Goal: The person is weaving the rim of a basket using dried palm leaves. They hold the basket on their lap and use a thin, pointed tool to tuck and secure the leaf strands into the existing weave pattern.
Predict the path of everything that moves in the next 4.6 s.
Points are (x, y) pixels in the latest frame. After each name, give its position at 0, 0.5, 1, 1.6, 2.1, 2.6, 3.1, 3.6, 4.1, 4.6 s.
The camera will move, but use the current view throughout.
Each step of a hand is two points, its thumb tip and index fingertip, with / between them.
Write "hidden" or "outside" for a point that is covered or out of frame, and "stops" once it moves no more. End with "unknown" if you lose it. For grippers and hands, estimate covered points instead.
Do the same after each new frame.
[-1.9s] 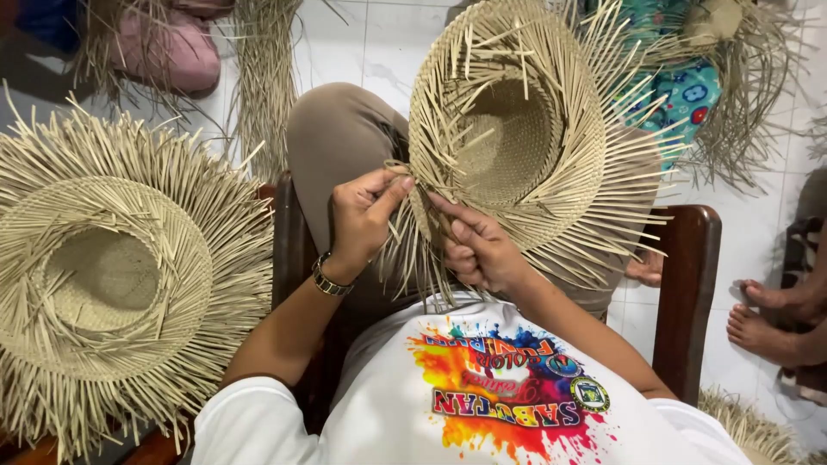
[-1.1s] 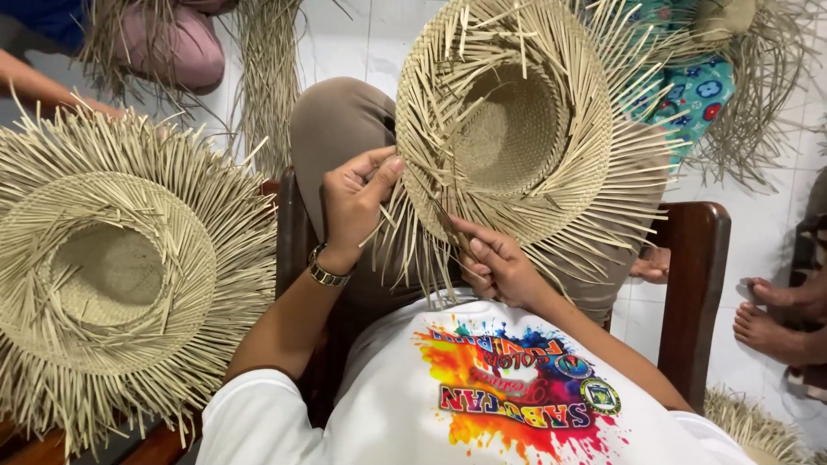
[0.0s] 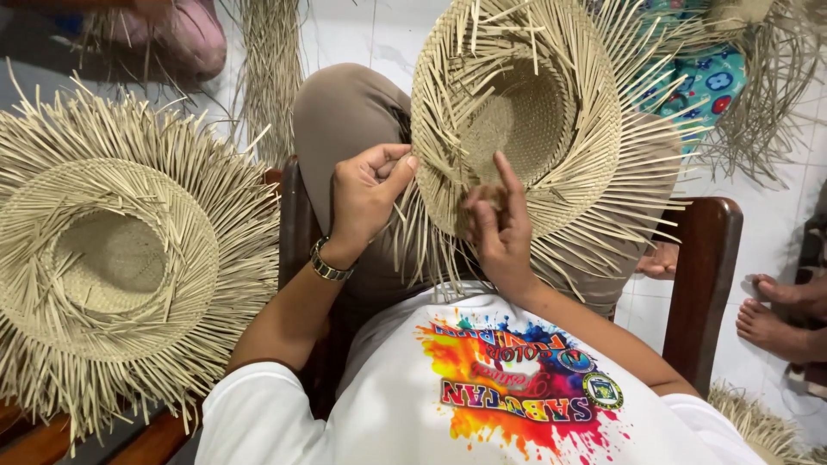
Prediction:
partly woven straw hat-shaped basket: (516, 119) (516, 121) (515, 122) (506, 121) (526, 159) (524, 158) (526, 155) (522, 155) stops
thin pointed awl with wooden handle: (470, 187) (444, 175) (438, 173) (451, 179) (493, 213) (503, 202) (497, 201) (437, 193) stops
left hand: (408, 164)/(410, 154) (409, 160)/(414, 150) (410, 158)/(417, 154) (402, 154)/(408, 150) (403, 156)/(410, 147) (406, 161)/(416, 159) (406, 179)/(415, 169) stops
right hand: (479, 201)/(497, 154) (466, 208)/(443, 180) (463, 206)/(439, 181) (443, 206)/(440, 185) (491, 228)/(501, 230) (500, 214)/(505, 221) (504, 213)/(495, 184) (456, 225)/(436, 199) (453, 224)/(434, 196) (448, 220)/(430, 194)

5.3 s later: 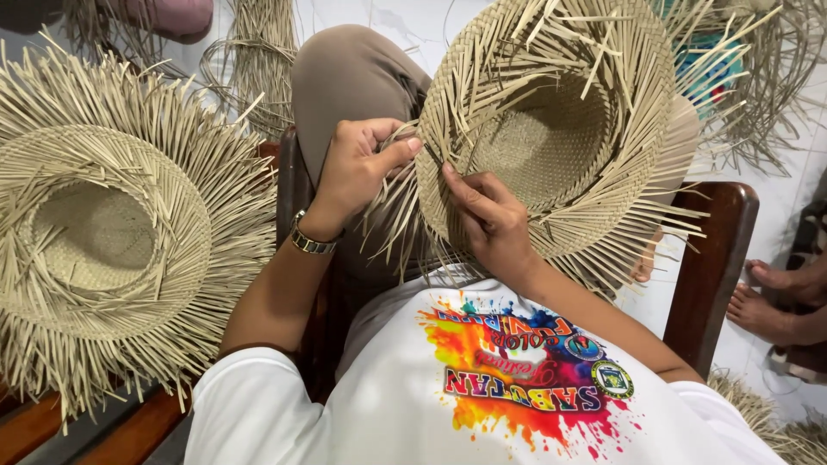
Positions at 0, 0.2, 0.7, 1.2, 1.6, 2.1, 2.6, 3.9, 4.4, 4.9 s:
partly woven straw hat-shaped basket: (547, 127) (545, 127) (542, 123) (537, 118) (534, 118) (536, 115) stops
thin pointed awl with wooden handle: (445, 165) (444, 166) (445, 161) (439, 158) (435, 154) stops
left hand: (415, 142)/(420, 140) (413, 144)/(420, 142) (413, 138)/(418, 137) (412, 138)/(420, 136) (411, 138)/(419, 137) (408, 133)/(418, 133) (410, 135)/(425, 129) (412, 134)/(423, 129) (409, 120)/(420, 118) (406, 119)/(414, 117)
right hand: (458, 196)/(444, 170) (456, 198)/(444, 171) (461, 190)/(444, 163) (445, 188)/(437, 160) (458, 186)/(434, 158) (458, 180)/(431, 151) (468, 191)/(442, 156) (464, 191)/(440, 154) (458, 193)/(441, 161) (467, 197)/(441, 154)

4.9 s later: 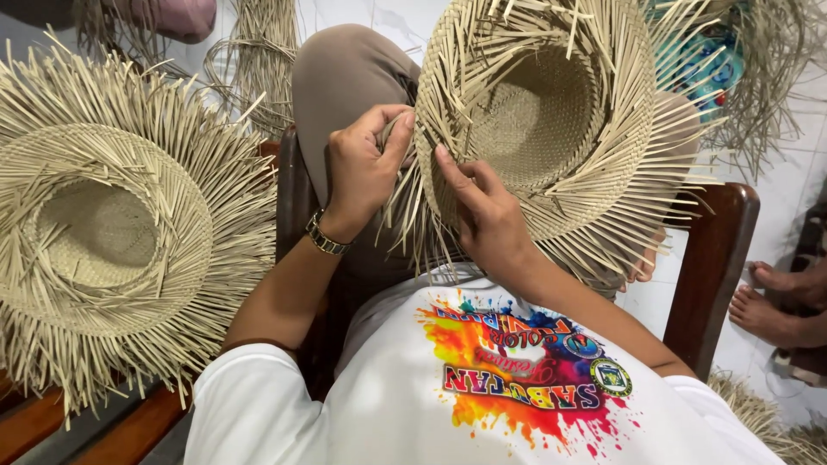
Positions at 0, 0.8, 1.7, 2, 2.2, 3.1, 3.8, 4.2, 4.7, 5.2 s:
left hand: (405, 119)/(413, 116) (408, 118)/(420, 124) (409, 134)/(410, 142) (394, 142)/(401, 152) (400, 125)/(410, 132) (411, 139)/(407, 141) (378, 148)/(378, 157) (374, 168)/(372, 168) (410, 149)/(410, 152) (395, 128)/(392, 125)
right hand: (466, 196)/(439, 153) (444, 170)/(430, 135) (441, 183)/(429, 150) (441, 183)/(429, 150) (439, 182)/(431, 149) (435, 187)/(422, 154) (437, 186)/(425, 154) (448, 179)/(440, 145) stops

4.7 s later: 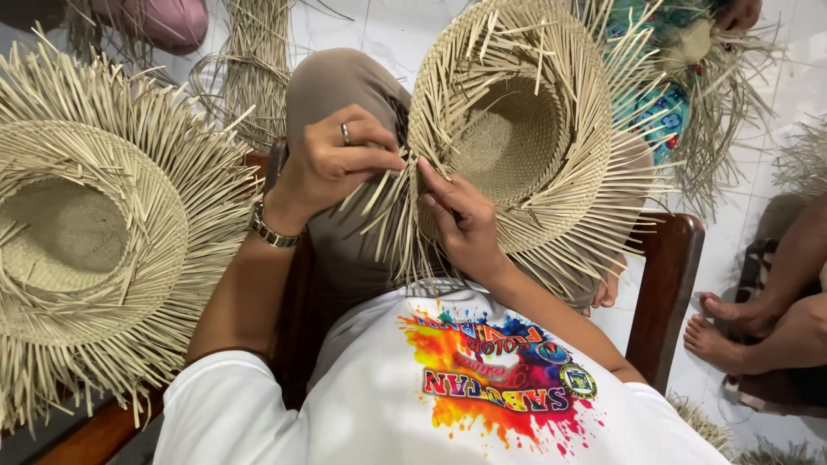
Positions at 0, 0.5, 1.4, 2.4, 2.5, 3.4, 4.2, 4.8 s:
thin pointed awl with wooden handle: (421, 160) (421, 159) (422, 159) (416, 164) (416, 163) (423, 165) (424, 164) (441, 176)
left hand: (400, 163)/(400, 165) (387, 143)/(384, 140) (389, 139)/(389, 138) (394, 135)/(394, 140) (398, 133)/(395, 139) (412, 135)/(401, 132) (409, 162)/(412, 158) (416, 157)/(421, 151)
right hand: (429, 195)/(421, 165) (431, 196)/(425, 164) (430, 196)/(426, 164) (425, 198)/(418, 166) (424, 198)/(418, 167) (430, 198)/(424, 168) (430, 197)/(427, 166) (453, 205)/(442, 179)

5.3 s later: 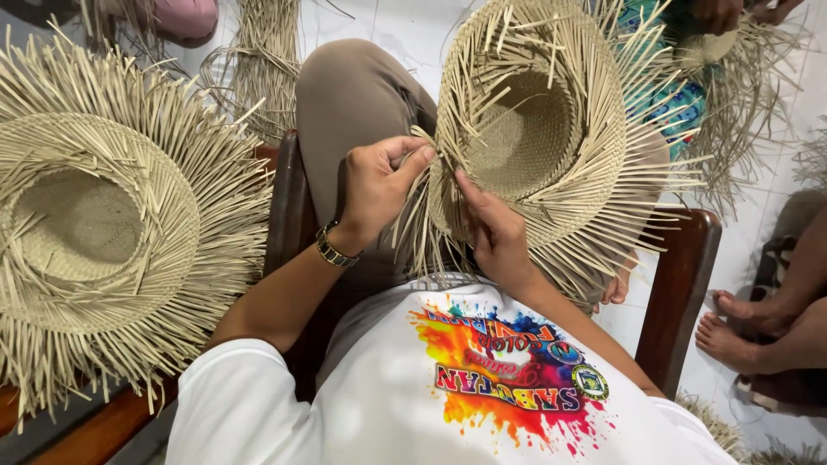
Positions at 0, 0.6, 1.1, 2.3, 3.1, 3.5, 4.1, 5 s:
thin pointed awl with wooden handle: (456, 171) (453, 178) (460, 196) (458, 193) (480, 204) (471, 157) (476, 160) (489, 140)
left hand: (427, 151)/(431, 144) (435, 166)/(433, 151) (426, 146)/(431, 142) (419, 131)/(424, 131) (417, 130)/(427, 122) (417, 132)/(425, 124) (420, 131)/(431, 123) (424, 133)/(431, 131)
right hand: (473, 207)/(460, 174) (470, 211)/(458, 179) (482, 228)/(467, 199) (481, 224)/(462, 193) (487, 220)/(485, 208) (437, 160)/(444, 158) (439, 167)/(451, 176) (451, 129)/(456, 129)

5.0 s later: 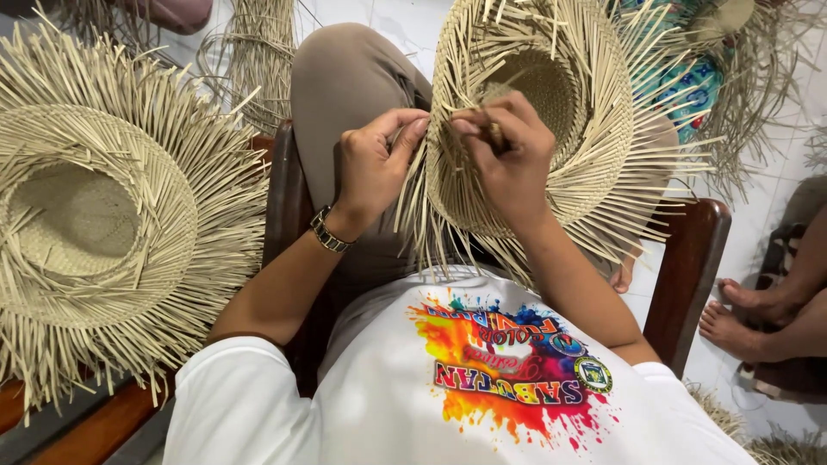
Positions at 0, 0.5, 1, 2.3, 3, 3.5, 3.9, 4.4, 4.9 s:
thin pointed awl with wooden handle: (492, 130) (464, 116) (463, 113) (473, 107) (458, 116) (509, 138) (470, 156) (467, 156) (460, 159)
left hand: (424, 123)/(432, 121) (440, 145)/(427, 125) (428, 134)/(428, 124) (430, 135)/(430, 120) (427, 135)/(427, 118) (426, 127)/(431, 115) (422, 117)/(430, 115) (422, 125)/(417, 142) (419, 134)/(417, 141)
right hand: (453, 119)/(458, 119) (432, 114)/(438, 106) (429, 119)/(439, 113) (524, 95)/(465, 102) (497, 123)/(458, 114) (472, 146)/(474, 143) (440, 165)/(447, 160) (437, 166)/(448, 168) (429, 169)/(439, 169)

